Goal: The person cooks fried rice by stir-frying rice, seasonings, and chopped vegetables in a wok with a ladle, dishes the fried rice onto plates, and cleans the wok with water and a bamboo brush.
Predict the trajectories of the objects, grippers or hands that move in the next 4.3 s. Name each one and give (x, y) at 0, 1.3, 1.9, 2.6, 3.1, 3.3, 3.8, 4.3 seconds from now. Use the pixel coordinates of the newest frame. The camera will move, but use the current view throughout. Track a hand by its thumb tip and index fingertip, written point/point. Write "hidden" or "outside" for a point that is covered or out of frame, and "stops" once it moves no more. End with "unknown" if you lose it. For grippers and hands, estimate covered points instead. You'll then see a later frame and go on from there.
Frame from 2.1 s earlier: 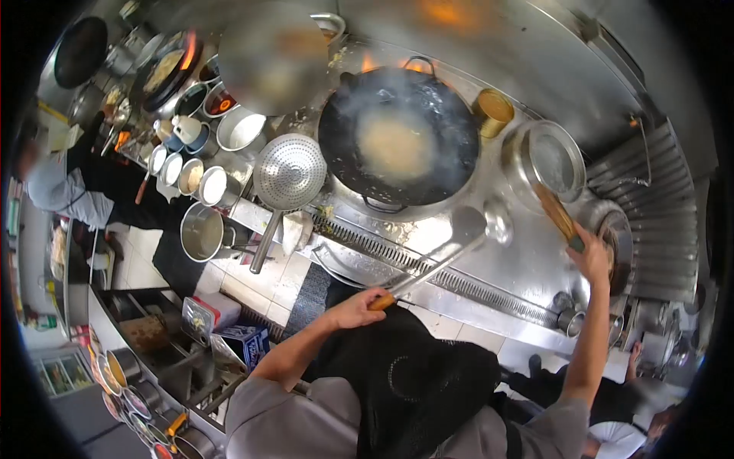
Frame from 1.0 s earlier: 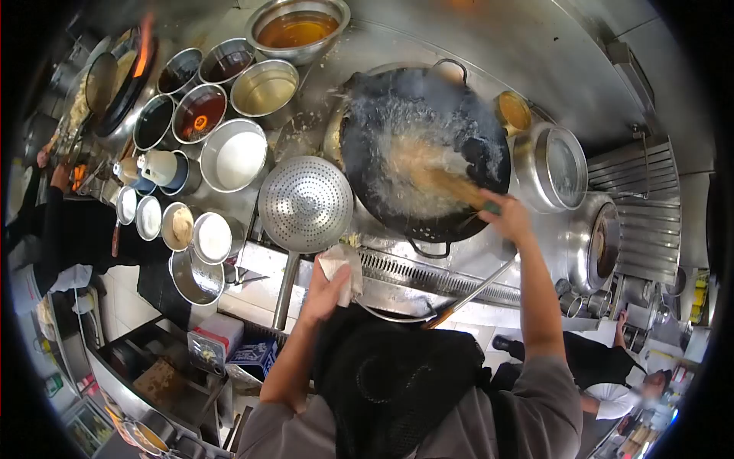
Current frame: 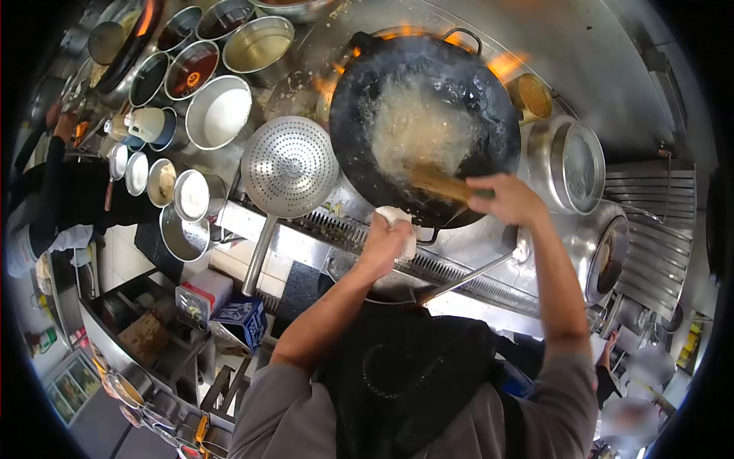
bamboo wok brush: (450, 186) (421, 111) (386, 155) (472, 156) (450, 102) (390, 116) (412, 146) (443, 185)
white cloth: (398, 228) (383, 222) (373, 213) (383, 216) stops
left hand: (405, 219)/(403, 212) (393, 219)/(398, 211) (385, 208)/(380, 197) (395, 219)/(398, 207) (393, 222)/(397, 215) (393, 220)/(394, 209) (394, 218)/(395, 205) (395, 221)/(400, 210)
right hand: (463, 195)/(461, 171) (425, 137)/(438, 120) (423, 201)/(418, 170) (470, 179)/(470, 153) (452, 133)/(463, 114) (404, 150)/(413, 131) (434, 176)/(438, 164) (453, 191)/(458, 176)

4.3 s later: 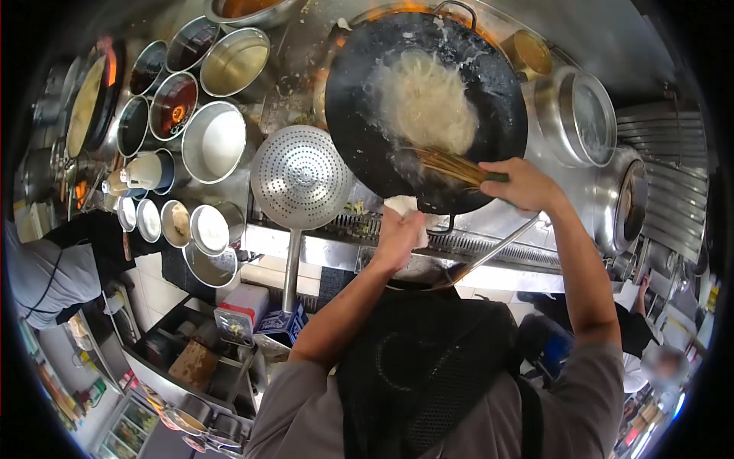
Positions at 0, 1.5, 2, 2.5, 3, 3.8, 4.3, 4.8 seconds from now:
bamboo wok brush: (461, 169) (406, 120) (428, 136) (420, 111) (448, 155) (443, 125) (439, 144) (397, 103)
right hand: (473, 174)/(474, 155) (425, 152)/(430, 135) (447, 161)/(450, 134) (429, 127)/(437, 107) (469, 173)/(463, 155) (454, 141)/(459, 117) (454, 160)/(459, 132) (405, 115)/(415, 102)

